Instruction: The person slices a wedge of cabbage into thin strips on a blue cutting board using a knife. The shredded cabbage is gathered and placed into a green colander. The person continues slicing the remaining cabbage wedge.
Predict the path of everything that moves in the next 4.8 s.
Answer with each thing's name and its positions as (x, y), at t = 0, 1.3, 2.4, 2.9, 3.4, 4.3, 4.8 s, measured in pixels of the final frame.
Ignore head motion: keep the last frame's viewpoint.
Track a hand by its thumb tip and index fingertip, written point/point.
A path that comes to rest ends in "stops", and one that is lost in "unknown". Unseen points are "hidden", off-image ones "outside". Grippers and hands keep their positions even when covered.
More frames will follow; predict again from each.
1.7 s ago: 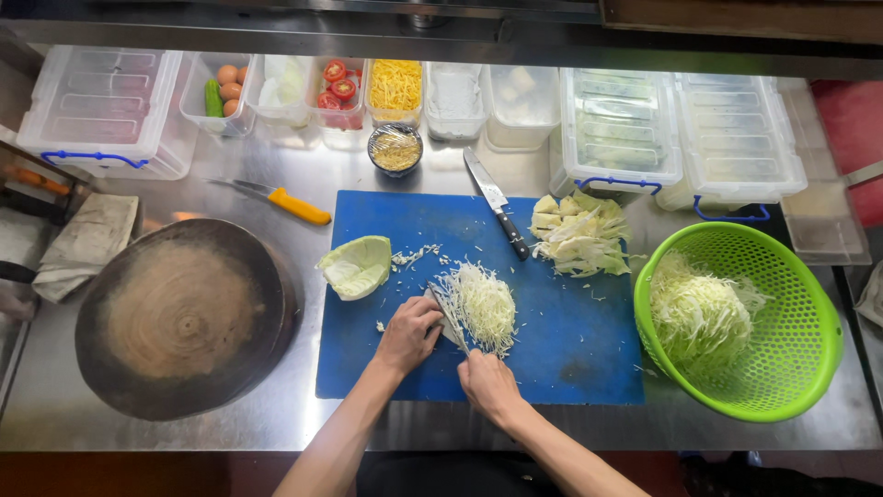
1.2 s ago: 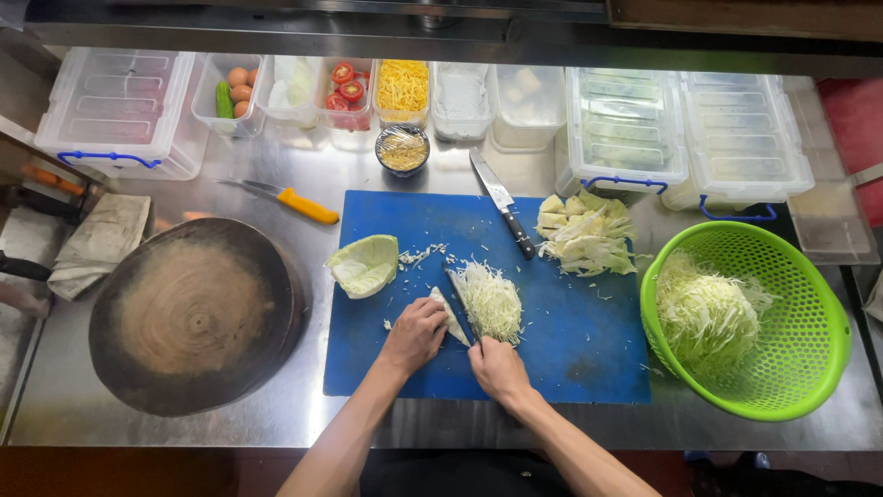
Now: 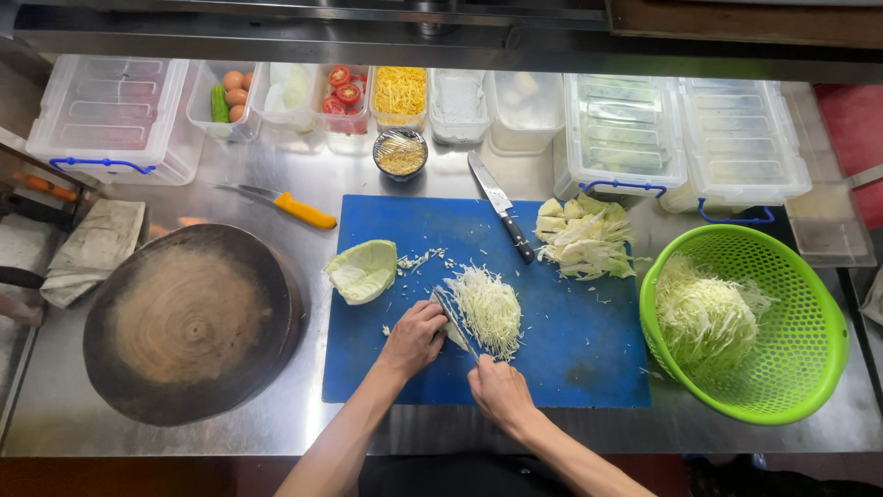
dark rectangular-bladed knife: (461, 333) (473, 317) (447, 317) (465, 342) (460, 336) (463, 340) (449, 319)
right hand: (479, 373)/(487, 382) (482, 352)/(488, 370) (466, 355)/(474, 362) (489, 389)/(497, 401) (481, 379)/(488, 390) (486, 388)/(494, 397) (467, 356)/(474, 368)

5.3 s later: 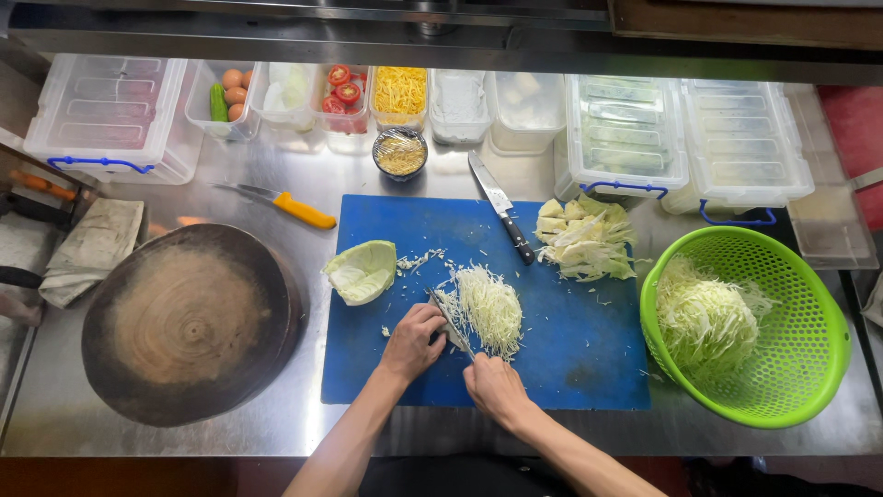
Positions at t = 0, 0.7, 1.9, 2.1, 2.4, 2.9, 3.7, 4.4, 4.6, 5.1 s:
dark rectangular-bladed knife: (455, 330) (450, 323) (457, 338) (458, 336) (446, 319) (495, 303) (458, 336) (450, 329) (445, 316) (465, 331)
right hand: (475, 371)/(482, 382) (468, 363)/(476, 373) (478, 383)/(485, 395) (477, 379)/(484, 388) (462, 359)/(470, 367) (502, 345)/(501, 368) (480, 378)/(486, 387) (471, 371)/(478, 380) (464, 358)/(471, 366) (480, 369)/(488, 385)

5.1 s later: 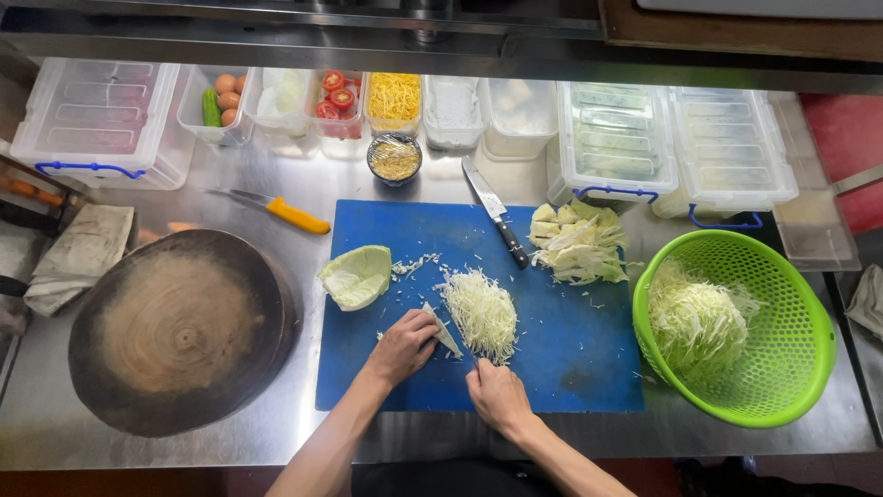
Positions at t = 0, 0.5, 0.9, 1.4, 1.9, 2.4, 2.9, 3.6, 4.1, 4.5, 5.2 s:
dark rectangular-bladed knife: (461, 335) (455, 345) (439, 318) (451, 340) (445, 330) (451, 329) (449, 335) (455, 345) (445, 330) (447, 334) (454, 335)
right hand: (476, 373)/(485, 389) (478, 391)/(486, 402) (456, 359)/(464, 370) (472, 383)/(480, 395) (464, 369)/(471, 380) (464, 367)/(475, 380) (469, 379)/(477, 386) (476, 388)/(485, 396) (464, 370)/(473, 381) stops

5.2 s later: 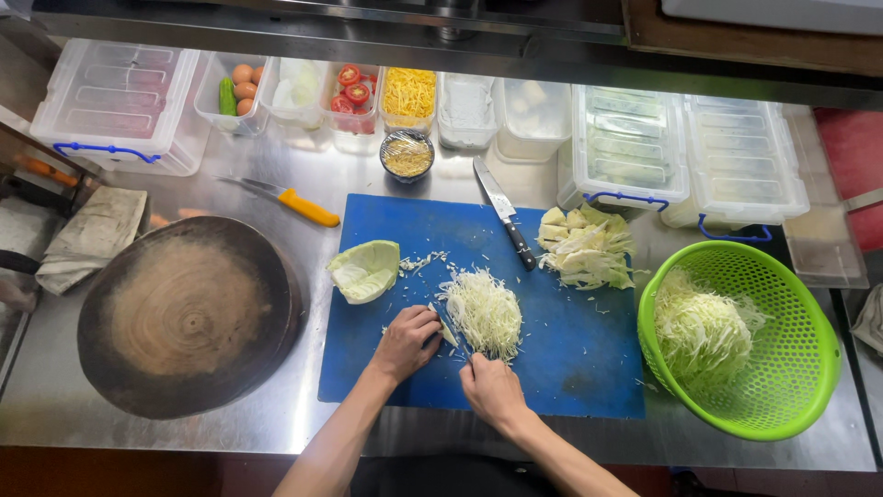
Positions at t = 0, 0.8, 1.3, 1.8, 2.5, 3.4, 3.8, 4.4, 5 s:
dark rectangular-bladed knife: (459, 333) (459, 346) (442, 320) (455, 340) (456, 340) (443, 326) (446, 320) (511, 307) (540, 310)
left hand: (442, 336)/(441, 330) (441, 335)/(440, 334) (441, 335)/(441, 331) (440, 335)/(439, 334) (440, 334)/(438, 335) (439, 336)/(439, 330) (440, 335)/(441, 330) (439, 336)/(431, 336) (453, 312)/(457, 315)
right hand: (469, 368)/(478, 385) (480, 391)/(489, 401) (461, 362)/(470, 372) (475, 385)/(483, 394) (476, 383)/(483, 394) (464, 371)/(471, 380) (463, 356)/(474, 373) (519, 340)/(531, 371) (554, 357)/(565, 354)

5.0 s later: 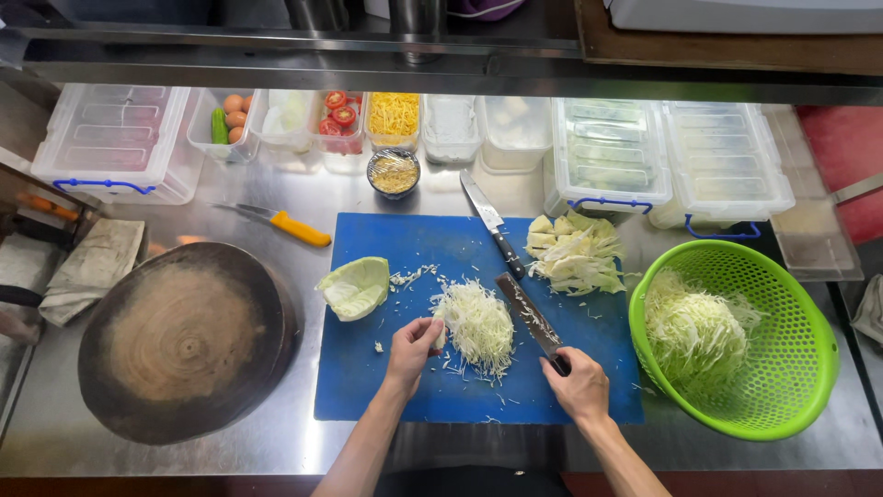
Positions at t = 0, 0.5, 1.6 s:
small cabbage wedge: (439, 333) (532, 333) hidden
left hand: (441, 324)/(447, 327) (537, 337)/(533, 348) (464, 293)/(459, 270)
right hand: (546, 364)/(557, 361) (532, 334)/(518, 335) (542, 303)/(544, 300)

